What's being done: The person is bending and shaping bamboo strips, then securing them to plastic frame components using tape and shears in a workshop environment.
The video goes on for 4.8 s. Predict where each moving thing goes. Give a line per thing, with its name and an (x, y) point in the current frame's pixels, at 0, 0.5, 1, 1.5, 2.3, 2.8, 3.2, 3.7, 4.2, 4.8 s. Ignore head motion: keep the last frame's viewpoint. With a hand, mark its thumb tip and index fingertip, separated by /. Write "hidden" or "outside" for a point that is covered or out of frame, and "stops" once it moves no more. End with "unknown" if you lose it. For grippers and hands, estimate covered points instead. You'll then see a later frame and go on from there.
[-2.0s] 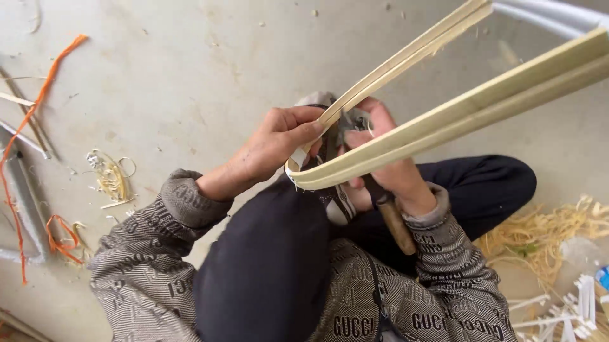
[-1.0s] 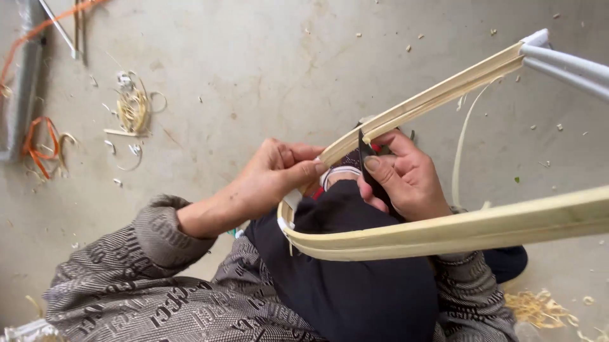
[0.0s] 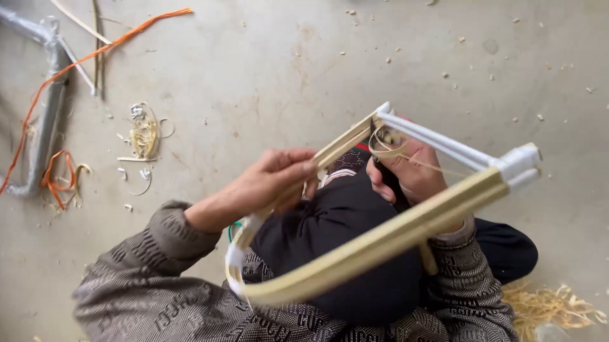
U-shaped bamboo frame with white crossbars: (371, 204) (391, 208) (355, 206) (349, 221) (459, 141) (505, 153) (454, 56) (449, 47) (531, 3) outside
knife with wooden handle: (398, 195) (380, 170) (402, 172) (382, 181) hidden hidden hidden hidden (527, 176) outside
curled bamboo shavings: (385, 144) (402, 131) (380, 136) (380, 154) (464, 118) (515, 131) (522, 133) (570, 97) (608, 126) (608, 126)
left hand: (311, 167)/(325, 173) (327, 149)/(345, 154) (304, 158)/(324, 162) (304, 168)/(324, 170) (399, 120)/(411, 132) (442, 128)/(451, 137) (447, 117)/(461, 128) (457, 116)/(473, 124) (436, 20)/outside (490, 149)/(522, 93)
right hand: (378, 146)/(371, 130) (365, 151)/(361, 169) (373, 143)/(368, 127) (366, 163)/(358, 144) (453, 122)/(467, 96) (489, 126)/(516, 98) (509, 109)/(528, 85) (550, 94)/(581, 79) (517, 124)/(543, 121) (551, 134)/(550, 107)

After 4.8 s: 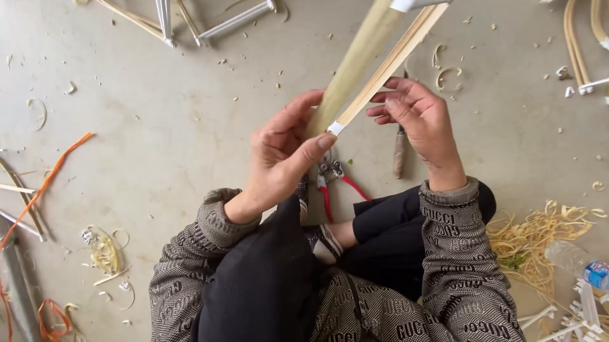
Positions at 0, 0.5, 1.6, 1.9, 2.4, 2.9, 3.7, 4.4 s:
U-shaped bamboo frame with white crossbars: (366, 62) (368, 148) (287, 100) (247, 147) (293, 202) (294, 204) (294, 208) (289, 209)
red-handled pruning shears: (333, 177) (333, 177) (333, 177) (330, 176) (375, 139) (440, 114) (349, 153) (348, 152)
left hand: (327, 141)/(322, 93) (278, 84)/(308, 73) (254, 41)/(267, 44) (286, 84)/(307, 79) (317, 136)/(333, 134) (318, 137)/(333, 131) (318, 138)/(333, 124) (316, 142)/(333, 127)
right hand: (388, 102)/(379, 84) (384, 130)/(384, 117) (327, 191)/(341, 157) (332, 199)/(347, 161) (375, 171)/(368, 134) (398, 139)/(403, 123) (353, 168)/(355, 123) (352, 168)/(355, 120)

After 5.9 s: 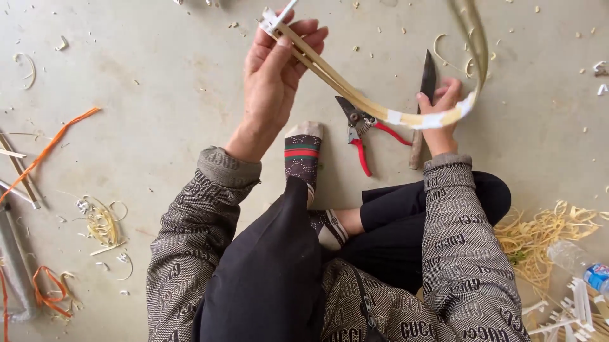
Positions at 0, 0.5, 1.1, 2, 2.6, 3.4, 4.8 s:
U-shaped bamboo frame with white crossbars: (381, 76) (380, 33) (452, 90) (395, 202) (374, 149) (422, 195) (439, 256)
knife with wooden handle: (422, 109) (425, 183) (437, 182) (456, 191) (457, 210) (381, 205) (358, 218)
left hand: (283, 36)/(291, 11) outside (333, 135)/(338, 107) (336, 180)/(347, 180) (342, 170)/(354, 164) (355, 189)/(367, 187) (352, 209)/(364, 217)
right hand: (419, 96)/(445, 83) (422, 141)/(405, 133) (419, 139)/(405, 137) (411, 171)/(398, 164) (433, 186)/(398, 181) (370, 229)/(361, 202) (352, 247)/(354, 210)

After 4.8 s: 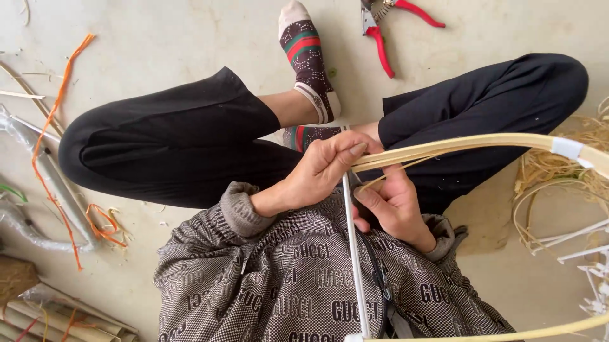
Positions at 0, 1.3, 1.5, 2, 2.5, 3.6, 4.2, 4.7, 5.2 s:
U-shaped bamboo frame with white crossbars: (476, 209) (467, 207) (468, 206) (442, 222) (401, 224) (396, 223) (354, 238) (381, 226) (360, 235)
knife with wooden handle: (358, 188) (376, 194) (367, 194) (384, 191) (398, 191) (373, 179) (354, 185) (355, 179) (356, 196)
left hand: (360, 146)/(378, 152) (349, 148)/(367, 137) (354, 150)/(371, 138) (329, 168)/(345, 159) (333, 178)/(342, 172) (348, 163)/(355, 167) (307, 190)/(314, 190) (327, 174)/(336, 176) (311, 187)/(319, 186)
right hand: (362, 189)/(368, 137) (375, 178)/(377, 148) (366, 178)/(366, 146) (385, 175)/(378, 154) (399, 163)/(397, 144) (373, 177)/(373, 143) (356, 185)/(348, 187) (358, 180)/(353, 154) (353, 186)/(343, 171)

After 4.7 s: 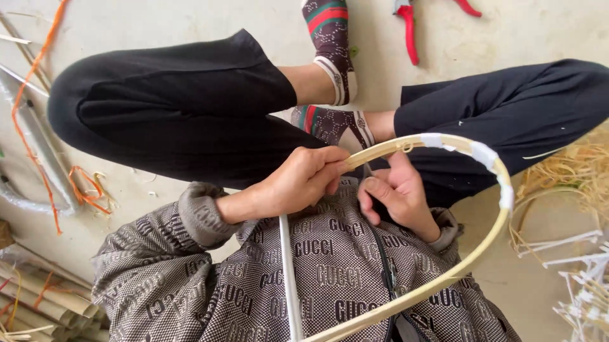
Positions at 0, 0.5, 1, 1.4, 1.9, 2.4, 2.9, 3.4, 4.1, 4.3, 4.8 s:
U-shaped bamboo frame with white crossbars: (395, 228) (373, 235) (357, 240) (350, 214) (351, 220) (344, 223) (349, 215) (374, 184) (370, 173) (373, 146) (313, 55)
knife with wooden handle: (369, 176) (369, 193) (368, 200) (367, 173) (366, 180) (363, 183) (369, 174) (395, 160) (428, 202) (425, 193) (508, 123)
left hand: (343, 168)/(352, 171) (326, 180)/(333, 180) (310, 190)/(315, 193) (350, 163)/(360, 167) (344, 172)/(357, 168) (338, 181)/(348, 174) (347, 166)/(361, 162) (363, 139)/(376, 128) (365, 131)/(379, 118) (366, 128)/(380, 115) (376, 103)/(392, 102)
right hand: (373, 178)/(370, 149) (367, 183)/(357, 166) (368, 179)/(361, 170) (368, 170)/(363, 154) (364, 178)/(358, 158) (358, 183)/(351, 170) (368, 172)/(362, 155) (373, 166)/(397, 116) (404, 146)/(388, 126) (388, 150)/(396, 107) (486, 73)/(516, 36)

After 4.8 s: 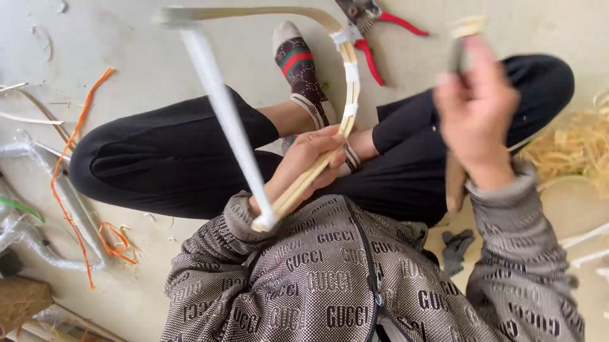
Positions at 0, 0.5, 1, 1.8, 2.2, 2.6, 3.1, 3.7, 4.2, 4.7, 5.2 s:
U-shaped bamboo frame with white crossbars: (276, 105) (327, 128) (304, 119) (398, 171) (402, 190) (393, 191) (399, 207) (389, 186) (381, 190) (391, 170) (318, 177)
knife with wooden handle: (457, 133) (425, 156) (399, 173) (390, 201) (376, 194) (367, 192) (361, 191) (357, 184) (359, 188) (379, 151) (394, 211)
left hand: (338, 134)/(355, 129) (333, 156)/(342, 132) (337, 138)/(352, 130) (339, 141)/(347, 143) (339, 147)/(350, 146) (328, 161)/(338, 159) (329, 160)/(339, 157) (329, 159)/(341, 157) (325, 166)/(335, 168) (340, 151)/(353, 147) (337, 146)/(350, 147)
right hand: (426, 92)/(442, 59) (405, 99)/(378, 78) (380, 122)/(349, 108) (358, 158)/(347, 134) (354, 161)/(346, 141) (352, 165)/(341, 157) (344, 170)/(339, 149) (350, 170)/(338, 155) (347, 169)/(334, 164) (371, 156)/(367, 141) (369, 165)/(360, 143)

